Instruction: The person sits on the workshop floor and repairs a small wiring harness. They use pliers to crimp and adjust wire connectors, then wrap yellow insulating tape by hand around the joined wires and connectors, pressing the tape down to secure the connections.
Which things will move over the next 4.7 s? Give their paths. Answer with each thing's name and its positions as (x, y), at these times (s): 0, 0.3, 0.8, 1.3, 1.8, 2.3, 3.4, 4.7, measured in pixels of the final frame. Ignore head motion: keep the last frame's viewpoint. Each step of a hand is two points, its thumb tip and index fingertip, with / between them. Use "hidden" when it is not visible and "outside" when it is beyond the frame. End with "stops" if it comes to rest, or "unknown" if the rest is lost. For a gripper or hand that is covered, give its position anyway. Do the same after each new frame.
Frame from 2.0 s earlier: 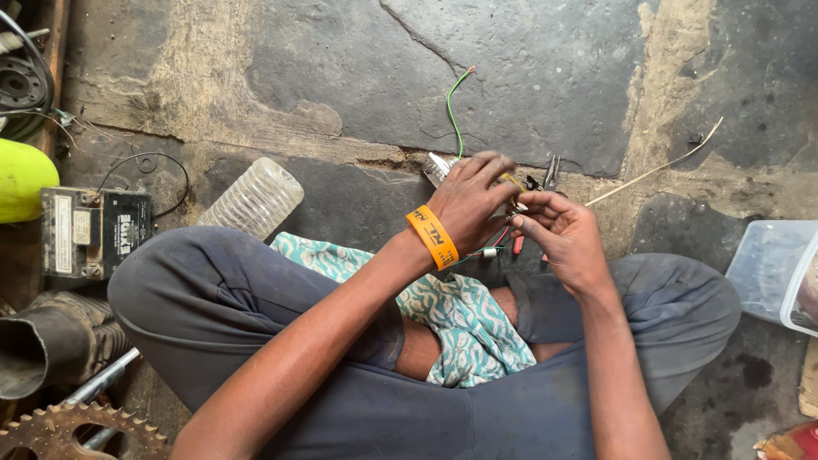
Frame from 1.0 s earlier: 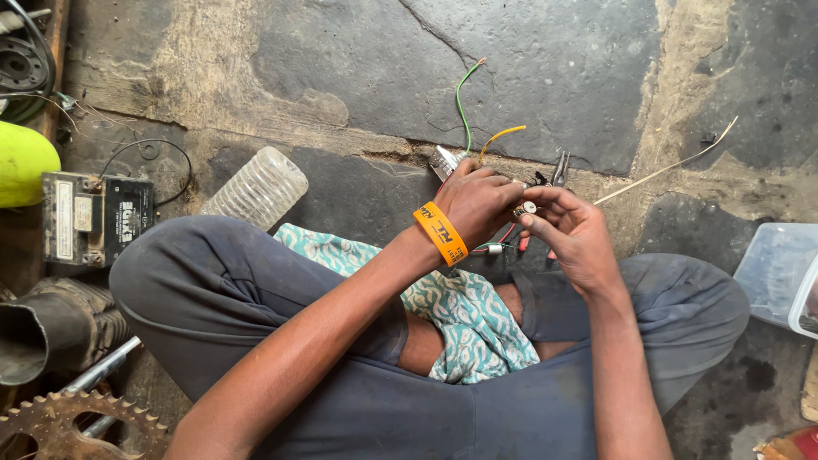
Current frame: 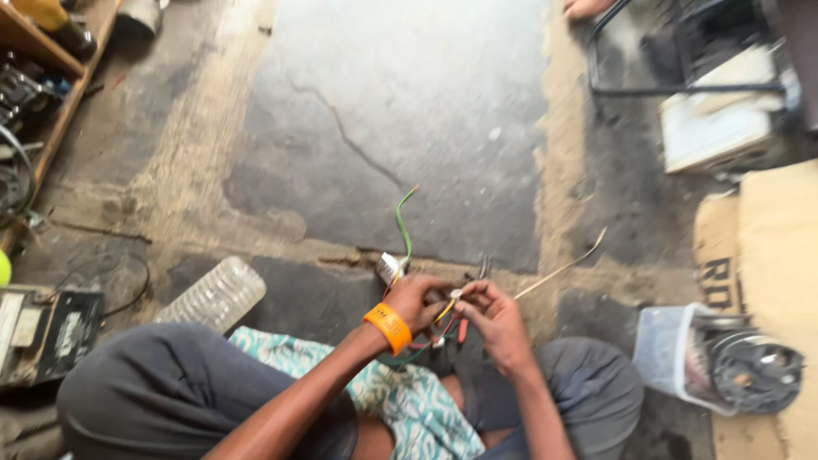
red-handled needle-nose pliers: (470, 307) (477, 290) (489, 279) (493, 242) (452, 283) (439, 285) (439, 289) (480, 298)
small harness connector with yellow and green wires: (454, 296) (437, 265) (406, 220) (410, 223) (406, 232) (407, 240) (406, 251) (425, 246)
left hand: (449, 298)/(453, 280) (437, 273)/(433, 257) (409, 227)/(402, 211) (408, 225)/(413, 220) (406, 230)/(413, 231) (410, 236)/(413, 235) (413, 237)/(410, 243) (430, 237)/(425, 243)
right hand: (459, 302)/(459, 291) (470, 302)/(491, 281) (483, 281)/(484, 277) (490, 286)/(490, 263) (465, 311)/(442, 292) (458, 318)/(435, 302) (457, 315)/(450, 315) (504, 338)/(486, 302)

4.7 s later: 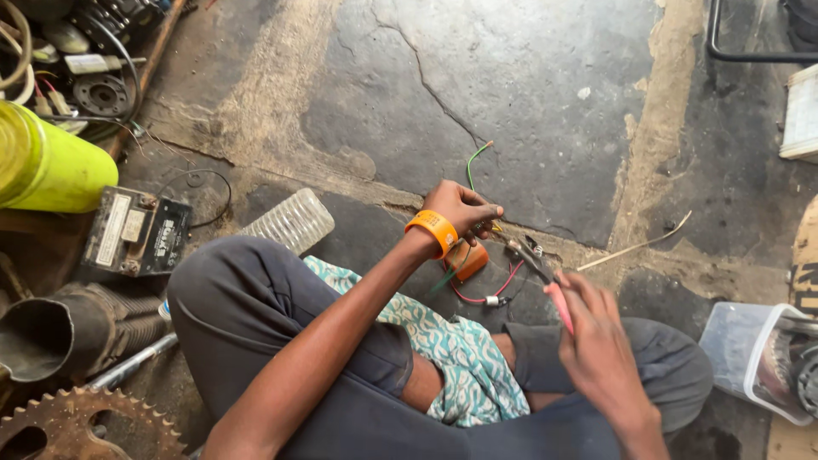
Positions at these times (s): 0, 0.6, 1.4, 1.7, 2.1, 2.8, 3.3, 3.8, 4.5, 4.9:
red-handled needle-nose pliers: (547, 280) (542, 266) (558, 288) (561, 298) (559, 301) (558, 305) (555, 326) (553, 338) (542, 337) (521, 319)
small harness connector with yellow and green wires: (493, 220) (496, 228) (513, 235) (518, 242) (516, 251) (517, 260) (531, 264) (539, 271) (507, 283) (494, 264)
left hand: (500, 211)/(493, 217) (509, 219)/(499, 228) (523, 226)/(515, 239) (529, 233)/(523, 244) (527, 242)/(519, 250) (529, 251)/(522, 258) (538, 257)/(540, 264) (544, 265)/(554, 270) (515, 278)/(503, 266) (504, 266)/(493, 262)
right hand: (569, 324)/(554, 284) (566, 297)/(556, 262) (580, 323)/(555, 315) (580, 342)/(564, 338) (586, 341)/(562, 318) (580, 335)/(564, 320) (571, 380)/(569, 372) (569, 402)/(577, 387) (565, 371)/(553, 359) (537, 365)/(527, 325)

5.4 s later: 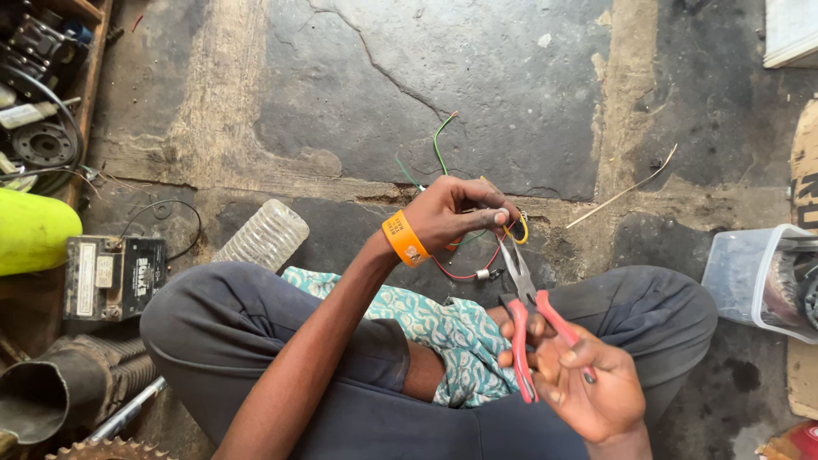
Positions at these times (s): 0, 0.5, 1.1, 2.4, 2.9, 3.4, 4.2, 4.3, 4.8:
red-handled needle-nose pliers: (529, 303) (528, 291) (535, 288) (540, 284) (549, 296) (553, 302) (551, 291) (559, 295) (607, 300)
small harness connector with yellow and green wires: (505, 222) (505, 225) (512, 215) (521, 219) (527, 225) (528, 231) (524, 223) (522, 230) (539, 279)
left hand: (503, 220)/(515, 215) (509, 229)/(521, 225) (511, 214)/(513, 218) (519, 212)/(509, 234) (521, 218)/(530, 224) (523, 232)/(531, 228) (524, 217)/(517, 241) (525, 222)/(518, 244) (549, 272)/(543, 287)
right hand: (569, 352)/(538, 330) (565, 339)/(546, 321) (561, 339)/(553, 325) (547, 329)/(534, 313) (577, 360)/(547, 337) (586, 364)/(559, 348) (562, 335)/(551, 327) (575, 330)/(562, 315) (640, 321)/(611, 292)

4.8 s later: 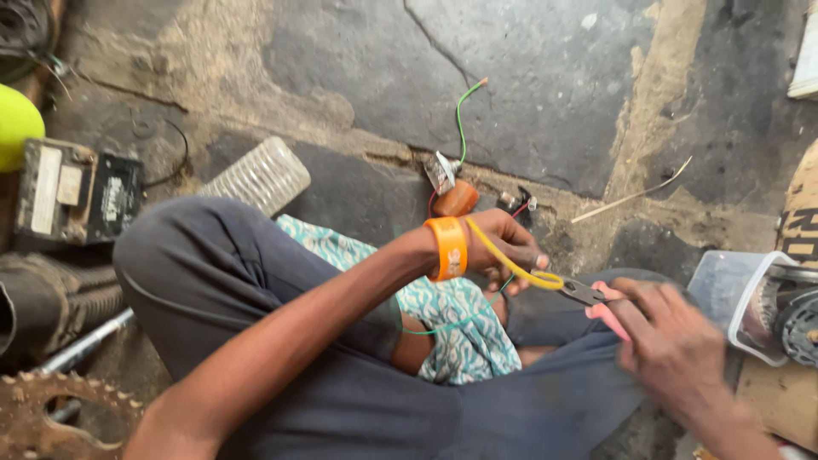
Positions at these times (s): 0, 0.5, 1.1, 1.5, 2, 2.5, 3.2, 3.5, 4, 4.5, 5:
red-handled needle-nose pliers: (597, 302) (506, 367) (531, 303) (539, 287) (514, 234) (477, 221) (515, 212) (534, 198) (528, 201) stops
small harness connector with yellow and green wires: (534, 271) (534, 220) (529, 222) (529, 216) (499, 171) (461, 164) (477, 163) (474, 131) (491, 154) (521, 191) (524, 255)
left hand: (546, 265)/(536, 279) (528, 215)/(537, 205) (522, 217)/(533, 210) (520, 210)/(531, 204) (503, 164)/(506, 162) (469, 152)/(457, 166) (486, 154)/(476, 173) (479, 112)/(484, 122) (494, 134)/(499, 147) (512, 186)/(514, 184) (527, 250)/(537, 244)
right hand: (624, 326)/(603, 294) (543, 429)/(505, 371) (558, 360)/(522, 339) (556, 344)/(529, 323) (525, 283)/(517, 271) (484, 266)/(479, 253) (531, 236)/(516, 210) (533, 234)/(524, 213) (507, 235)/(526, 211) (542, 216)/(523, 211) (543, 262)/(519, 273)

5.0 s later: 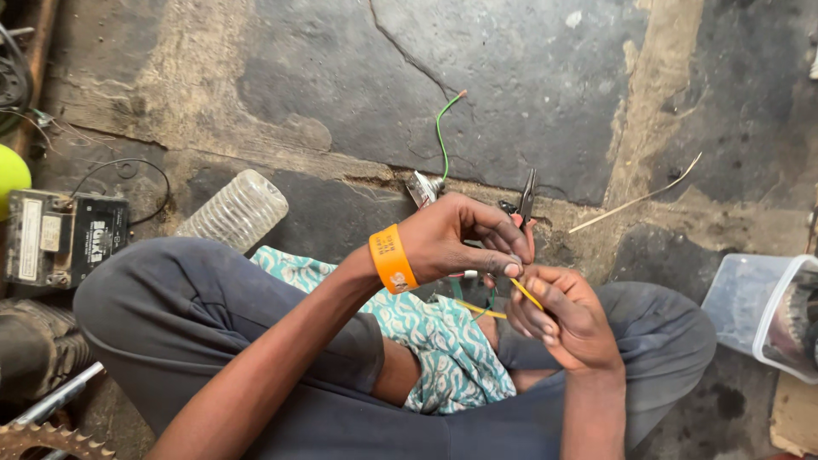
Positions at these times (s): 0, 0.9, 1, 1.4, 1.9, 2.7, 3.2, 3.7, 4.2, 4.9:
small harness connector with yellow and green wires: (514, 273) (495, 276) (494, 271) (504, 273) (504, 265) (478, 259) (482, 258) (507, 254) (497, 243) (494, 245)
left hand: (513, 271)/(525, 263) (491, 275)/(512, 270) (488, 276)/(510, 270) (510, 264)/(506, 266) (507, 256)/(507, 258) (492, 237)/(464, 258) (504, 234)/(491, 216) (497, 261)/(499, 246) (486, 241)/(488, 244) (487, 241)/(485, 236)
right hand: (537, 279)/(513, 292) (505, 277)/(492, 277) (504, 275)/(493, 274) (511, 272)/(500, 270) (508, 284)/(512, 276) (481, 260)/(475, 266) (486, 258)/(475, 258) (521, 257)/(512, 269) (503, 256)/(492, 254) (498, 260)/(497, 228)

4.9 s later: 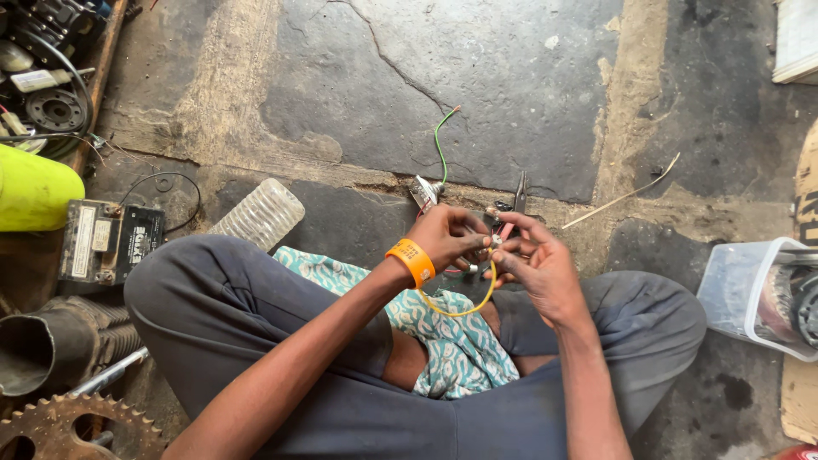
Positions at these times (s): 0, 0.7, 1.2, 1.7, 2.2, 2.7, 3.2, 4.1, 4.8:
red-handled needle-nose pliers: (516, 213) (516, 213) (516, 213) (516, 213) (516, 213) (516, 213) (538, 232) (469, 249) (555, 228)
small harness connector with yellow and green wires: (495, 243) (495, 249) (496, 253) (488, 258) (484, 256) (471, 214) (455, 227) (447, 185) (451, 198)
left hand: (488, 239)/(487, 236) (494, 245)/(491, 238) (496, 247)/(494, 239) (486, 252)/(484, 244) (483, 253)/(476, 253) (466, 217)/(469, 206) (455, 230)/(460, 221) (447, 203)/(452, 175) (447, 198)/(450, 189)
right hand: (499, 256)/(497, 227) (499, 270)/(491, 245) (503, 275)/(492, 248) (493, 266)/(487, 263) (493, 257)/(484, 261) (511, 240)/(531, 226) (540, 230)/(526, 237) (481, 277)/(462, 254) (548, 244)/(543, 208)

